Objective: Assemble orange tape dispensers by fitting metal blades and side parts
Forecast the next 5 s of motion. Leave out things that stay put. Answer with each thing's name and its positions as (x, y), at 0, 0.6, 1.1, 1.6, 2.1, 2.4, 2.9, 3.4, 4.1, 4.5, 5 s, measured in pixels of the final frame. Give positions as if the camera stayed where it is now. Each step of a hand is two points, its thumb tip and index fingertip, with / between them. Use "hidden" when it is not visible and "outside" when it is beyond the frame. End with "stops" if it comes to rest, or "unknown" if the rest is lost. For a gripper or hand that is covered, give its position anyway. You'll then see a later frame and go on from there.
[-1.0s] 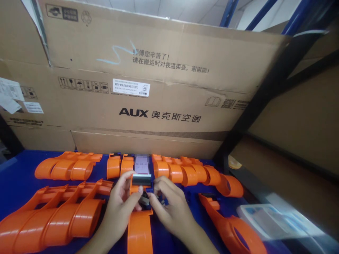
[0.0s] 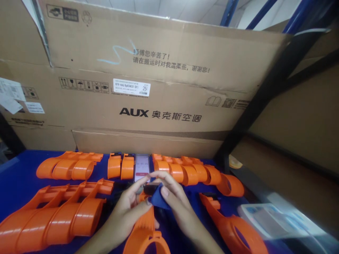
orange tape dispenser body: (145, 227) (142, 228) (130, 212) (149, 217) (153, 217) (152, 214) (159, 208) (157, 199) stops
small blue side piece: (158, 198) (148, 194) (123, 173) (136, 186) (140, 189) (136, 186) (138, 186) (141, 192) (144, 200) (143, 193) (144, 195)
long blue side cover: hidden hidden hidden hidden hidden (154, 183) (158, 179) (163, 184) (170, 182) (166, 184) (171, 184)
left hand: (152, 199)/(151, 174) (150, 193)/(155, 181) (120, 167)/(140, 184) (137, 181)/(146, 178) (140, 189)/(147, 179) (137, 184)/(145, 180) (139, 186)/(145, 178) (139, 191)/(132, 172) (145, 201)/(141, 173) (146, 193)/(143, 172) (147, 194)/(144, 172)
right hand: (161, 185)/(152, 176) (151, 187)/(155, 180) (160, 199)/(156, 198) (161, 183)/(160, 188) (169, 173)/(159, 170) (162, 179)/(154, 174) (162, 182)/(156, 168) (160, 191)/(156, 172) (160, 190)/(159, 166) (162, 190)/(158, 171) (164, 186)/(161, 168)

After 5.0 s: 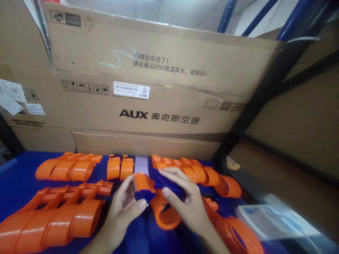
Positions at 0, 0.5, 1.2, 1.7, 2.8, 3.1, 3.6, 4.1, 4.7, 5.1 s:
orange tape dispenser body: (158, 201) (156, 200) (146, 179) (144, 178) (156, 195) (147, 194) (92, 163) (100, 165) stops
orange tape dispenser body: (84, 169) (84, 169) (84, 169) (84, 169) (84, 169) (84, 169) hidden hidden (84, 168) (81, 153)
long blue side cover: (169, 185) (164, 185) (154, 193) (152, 193) (165, 171) (155, 172) (108, 151) hidden hidden hidden
left hand: (146, 195)/(143, 173) (142, 193)/(137, 173) (139, 193)/(134, 168) (139, 191)/(132, 175) (149, 218)/(154, 195) (140, 205)/(146, 184) (95, 170)/(104, 148) (100, 171)/(111, 153) (85, 171)/(95, 157) (84, 159)/(91, 144)
right hand: (163, 187)/(160, 169) (160, 190)/(156, 173) (154, 201)/(155, 178) (152, 201)/(153, 179) (171, 185)/(156, 176) (169, 188)/(149, 184) (183, 183)/(155, 181) (183, 184)/(156, 180) (192, 181)/(162, 179) (186, 180)/(159, 180)

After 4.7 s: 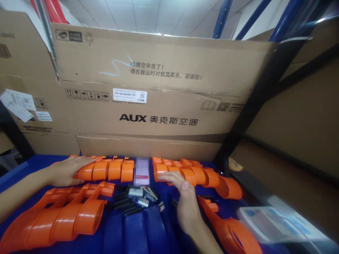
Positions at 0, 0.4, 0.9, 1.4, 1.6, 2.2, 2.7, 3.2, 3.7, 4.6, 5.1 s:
orange tape dispenser body: (86, 170) (84, 156) (147, 220) (155, 206) (136, 200) (126, 201) (123, 198) (122, 198) (137, 208) (143, 212) (141, 208)
serrated metal blade: hidden hidden hidden hidden hidden hidden hidden hidden (160, 175) (160, 175) (156, 169)
left hand: (88, 173)/(97, 160) (87, 161)/(93, 148) (133, 249)/(161, 220) (149, 193)/(157, 182) (132, 184)/(138, 174) (116, 178)/(127, 175) (112, 175)/(124, 173) (114, 176)/(122, 171) (131, 189)/(137, 180) (139, 196)/(147, 186) (134, 187)/(130, 170)
right hand: (185, 181)/(158, 179) (179, 180)/(156, 181) (159, 176)/(153, 174) (169, 168)/(166, 172) (154, 181)/(151, 189) (141, 202)/(135, 204) (139, 206)/(137, 208) (142, 199)/(139, 200) (160, 176)/(162, 171) (163, 177)/(160, 173) (168, 172)/(164, 169)

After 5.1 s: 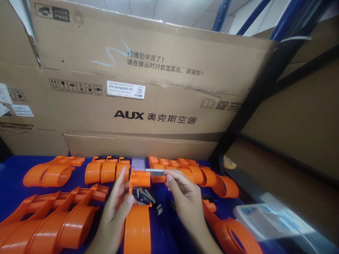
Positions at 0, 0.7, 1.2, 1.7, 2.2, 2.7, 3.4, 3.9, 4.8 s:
serrated metal blade: (155, 171) (149, 172) (141, 171) (140, 170) (140, 169) (141, 171) (142, 172) (144, 173) (143, 175)
left hand: (131, 191)/(125, 171) (137, 196)/(130, 174) (132, 192)/(128, 174) (131, 191)/(126, 171) (131, 191)/(127, 171) (131, 189)/(129, 171) (132, 189)/(130, 168) (132, 191)/(130, 169) (139, 198)/(135, 174)
right hand: (168, 174)/(163, 170) (160, 182)/(154, 174) (158, 181)/(149, 174) (153, 193)/(151, 194) (155, 197)/(150, 195) (154, 199)/(153, 198) (159, 193)/(156, 196) (156, 197)/(158, 197) (158, 187)/(154, 174)

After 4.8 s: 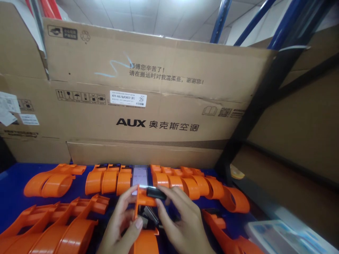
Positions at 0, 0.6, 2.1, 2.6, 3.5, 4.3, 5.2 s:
orange tape dispenser body: (144, 231) (146, 235) (131, 245) (133, 244) (136, 244) (136, 245) outside
shiny black plate: (156, 193) (148, 194) (138, 199) (139, 199) (138, 198) (138, 198) hidden
small blue side piece: hidden hidden hidden (164, 194) (150, 209) (147, 211) (142, 221)
left hand: (140, 213)/(136, 184) (143, 217)/(139, 188) (138, 205)/(134, 192) (140, 205)/(136, 193) (140, 205)/(136, 195) (140, 206)/(138, 195) (149, 226)/(149, 196)
right hand: (160, 200)/(156, 185) (156, 207)/(149, 189) (168, 197)/(165, 200) (164, 194)/(158, 190) (154, 210)/(158, 220) (151, 212)/(154, 219) (148, 209)/(155, 206)

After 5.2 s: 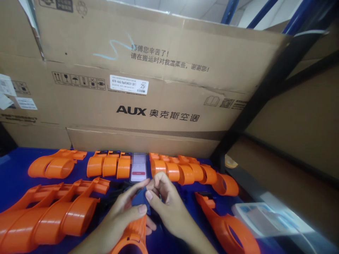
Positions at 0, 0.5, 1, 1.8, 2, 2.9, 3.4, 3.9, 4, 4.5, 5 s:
orange tape dispenser body: (133, 234) (125, 223) (139, 226) (151, 220) (155, 210) (142, 197) (138, 181) (136, 179) (134, 185) (140, 195) (70, 151)
small blue side piece: (141, 199) (118, 182) (128, 190) (127, 199) (129, 203) (129, 210) hidden hidden hidden hidden hidden
long blue side cover: hidden hidden hidden (149, 182) (162, 191) (156, 193) (148, 197) (145, 196) (152, 191) (158, 174) (87, 139)
left hand: (148, 203)/(148, 179) (122, 181)/(143, 179) (131, 190)/(141, 178) (127, 198)/(132, 177) (132, 201)/(129, 176) (135, 207)/(126, 173) (134, 194)/(125, 181) (131, 190)/(120, 170) (125, 203)/(117, 165) (138, 210)/(145, 210) (68, 158)/(75, 138)
right hand: (147, 188)/(154, 187) (153, 199)/(160, 201) (160, 188)/(163, 194) (154, 189)/(152, 179) (157, 197)/(155, 178) (148, 208)/(150, 176) (146, 204)/(146, 183) (143, 204)/(146, 177) (144, 201)/(153, 171) (162, 187)/(153, 173) (181, 194)/(155, 176)

